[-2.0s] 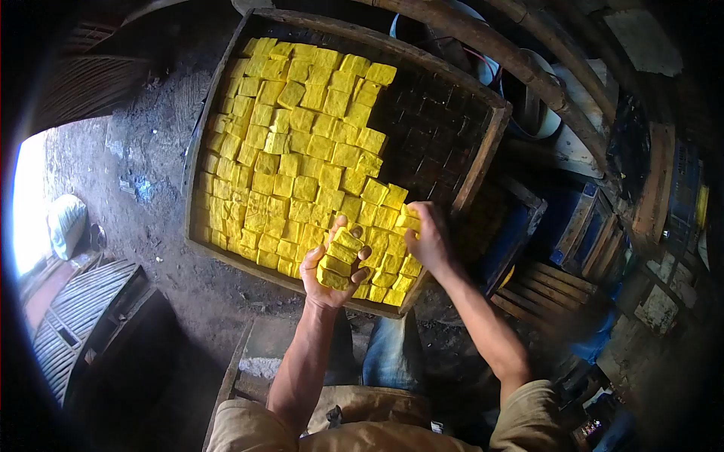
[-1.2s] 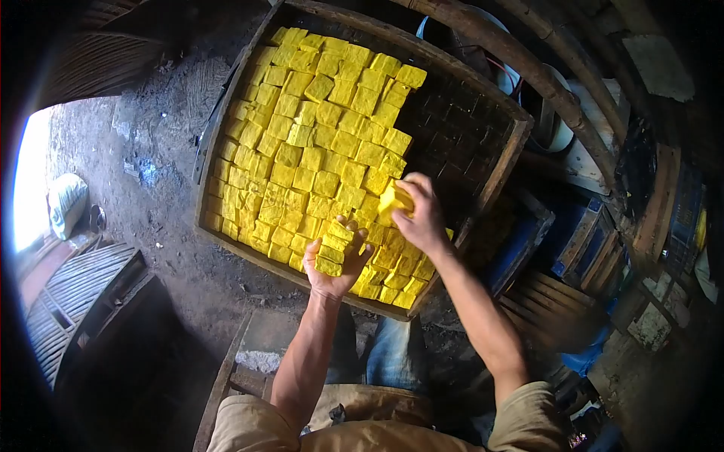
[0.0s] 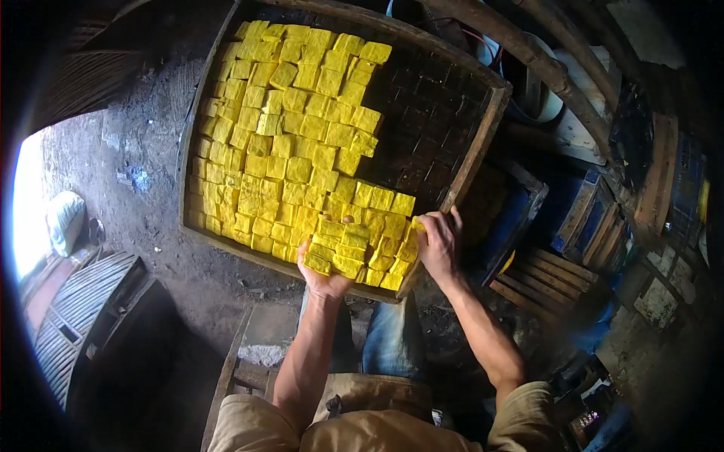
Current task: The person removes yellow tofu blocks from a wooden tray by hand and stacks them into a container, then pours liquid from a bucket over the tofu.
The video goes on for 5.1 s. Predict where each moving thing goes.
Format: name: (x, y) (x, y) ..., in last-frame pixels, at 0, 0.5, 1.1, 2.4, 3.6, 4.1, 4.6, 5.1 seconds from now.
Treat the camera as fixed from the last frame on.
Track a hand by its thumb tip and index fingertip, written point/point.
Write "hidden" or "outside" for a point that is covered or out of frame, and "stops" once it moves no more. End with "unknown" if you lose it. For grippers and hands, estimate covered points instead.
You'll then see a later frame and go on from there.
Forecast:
stack of yellow tofu blocks: (336, 249) (320, 251) (308, 251) (351, 273) (313, 314) (290, 317) (283, 318) (271, 312)
small bunch of yellow tofu blocks: (416, 227) (394, 225) (381, 214) (335, 280) (342, 246) (328, 226) (339, 232) (329, 267)
left hand: (302, 240)/(325, 216) (285, 244)/(305, 219) (274, 241)/(296, 218) (332, 233)/(366, 230) (283, 306)/(307, 282) (259, 306)/(281, 285) (254, 311)/(274, 289) (241, 303)/(262, 284)
right hand: (422, 231)/(420, 218) (401, 229)/(400, 207) (383, 227)/(387, 195) (353, 306)/(342, 286) (354, 238)/(359, 231) (333, 226)/(329, 209) (342, 235)/(341, 214) (335, 271)/(338, 248)

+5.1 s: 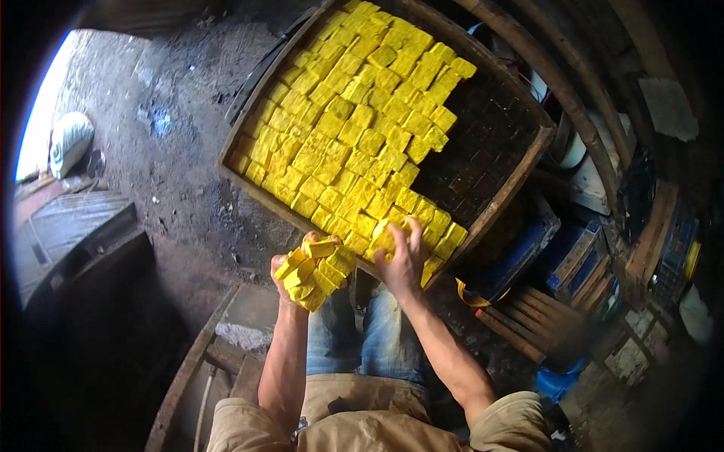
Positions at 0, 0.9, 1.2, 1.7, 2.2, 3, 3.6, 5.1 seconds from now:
stack of yellow tofu blocks: (315, 271) (481, 296) (510, 295) (519, 273) (520, 277) (529, 260) (556, 259) (501, 290)
small bunch of yellow tofu blocks: (386, 238) (511, 257) (505, 215) hidden hidden hidden hidden hidden
left hand: (282, 254)/(313, 239) (453, 264)/(468, 271) (475, 276)/(491, 273) (487, 256)/(499, 258) (487, 261)/(498, 259) (493, 237)/(512, 241) (514, 233)/(533, 245) (476, 275)/(481, 283)
right hand: (384, 247)/(395, 224) (507, 260)/(514, 248) (497, 202)/(513, 202) (524, 227)/(532, 219) (511, 272)/(518, 256) (538, 290)/(546, 269) (522, 295)/(555, 260) (452, 254)/(458, 247)

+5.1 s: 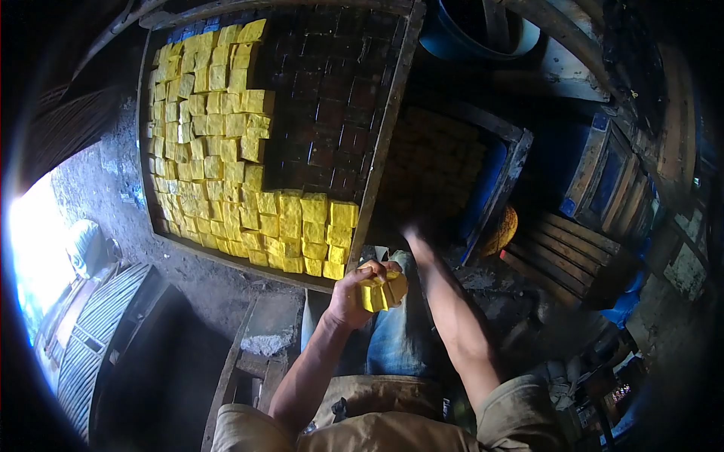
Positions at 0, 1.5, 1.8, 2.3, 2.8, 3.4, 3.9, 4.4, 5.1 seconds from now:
stack of yellow tofu blocks: (382, 290) (400, 287) (423, 271) (446, 215) (445, 218) hidden hidden hidden hidden
stack of yellow tofu blocks: hidden hidden hidden (344, 215) (344, 215) (328, 226) (326, 217) (303, 218) (284, 225)
left hand: (365, 266)/(381, 272) (372, 269)/(387, 269) (403, 258)/(415, 243) (400, 231)/(411, 223) (296, 271)/(324, 244) (248, 259)/(251, 244) (239, 267)/(243, 252) (242, 265)/(245, 251) (248, 254)/(252, 242)
right hand: (396, 220)/(406, 208) (424, 215)/(426, 209) (407, 278)/(416, 242) (436, 216)/(446, 199) (489, 198)/(484, 183) (331, 235)/(323, 229) (319, 226)/(312, 209) (299, 224)/(294, 195) (282, 234)/(274, 205)

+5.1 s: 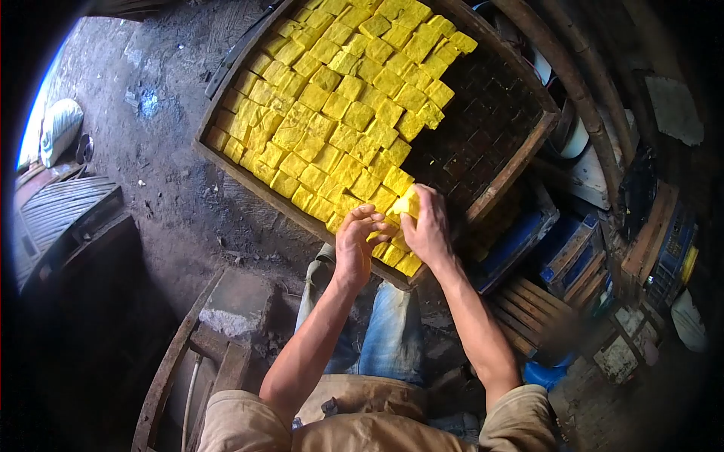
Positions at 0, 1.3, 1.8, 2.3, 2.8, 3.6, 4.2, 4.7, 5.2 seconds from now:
stack of yellow tofu blocks: (404, 207) (346, 244) (330, 242) (319, 237) (306, 227) (332, 246) (310, 243) (301, 242) (293, 243)
small bunch of yellow tofu blocks: hidden hidden hidden hidden (421, 252) (415, 259) (390, 245) (382, 231) (384, 239)
left hand: (366, 219)/(370, 209) (325, 239)/(348, 213) (308, 237)/(328, 212) (298, 236)/(317, 210) (282, 223)/(300, 202) (295, 236)/(318, 213) (273, 234)/(295, 208) (265, 235)/(285, 209) (258, 237)/(276, 211)
right hand: (403, 215)/(415, 186) (432, 250)/(434, 238) (407, 247)/(413, 224) (386, 237)/(399, 207) (366, 221)/(383, 189) (426, 254)/(434, 232) (394, 260)/(401, 233) (384, 246)/(390, 217) (380, 248)/(383, 227)

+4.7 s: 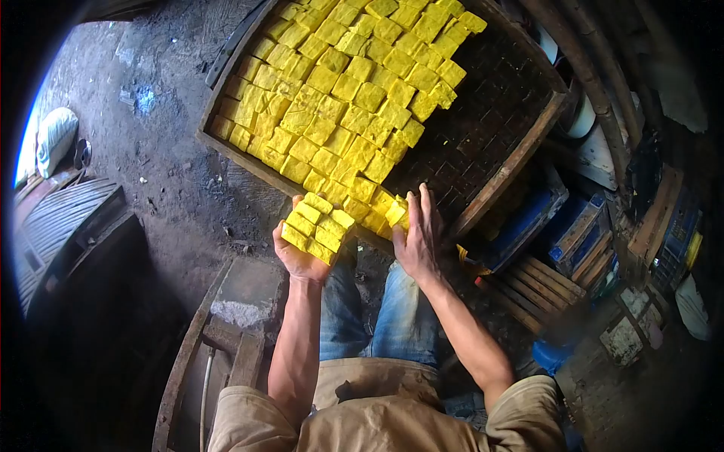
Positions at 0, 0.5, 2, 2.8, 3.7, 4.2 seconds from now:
stack of yellow tofu blocks: (317, 228) (308, 230) (473, 260) (519, 262) (519, 251) (525, 240)
small bunch of yellow tofu blocks: (398, 212) (401, 221) (516, 220) (524, 215) stops
left hand: (280, 223)/(298, 195) (272, 225)/(289, 198) (451, 239)/(471, 224) (523, 234)/(523, 238) (522, 220)/(519, 217) (537, 211)/(530, 204)
right hand: (401, 228)/(406, 198) (397, 230)/(400, 208) (516, 228)/(514, 212) (515, 263)/(524, 239) (524, 206)/(521, 188) (517, 246)/(517, 224)

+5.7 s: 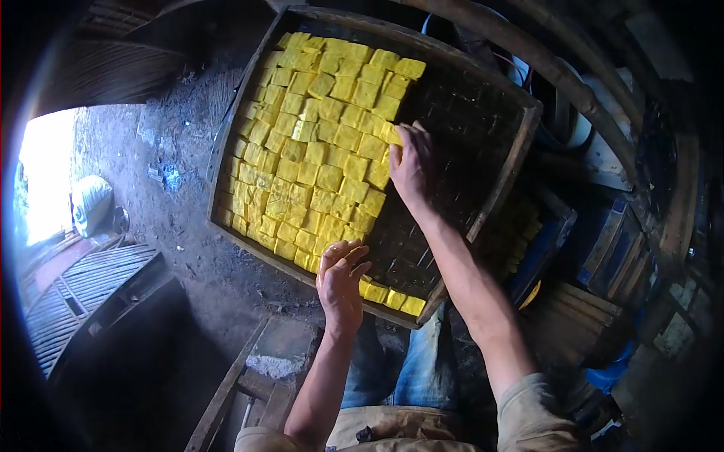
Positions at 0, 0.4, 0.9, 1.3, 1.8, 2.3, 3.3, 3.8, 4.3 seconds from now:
handful of yellow tofu blocks: (393, 134) (398, 158) (386, 175) (360, 182) (520, 237) (516, 213) (511, 211) hidden hidden
left hand: (342, 261)/(344, 241) (304, 261)/(309, 243) unknown
right hand: (399, 142)/(404, 125) (398, 169)/(405, 146) (380, 183)/(384, 157) (356, 201)/(369, 169) (540, 246)/(530, 224) (518, 204)/(524, 203) (511, 211)/(511, 206) (519, 271)/(521, 260) (422, 66)/(428, 54)

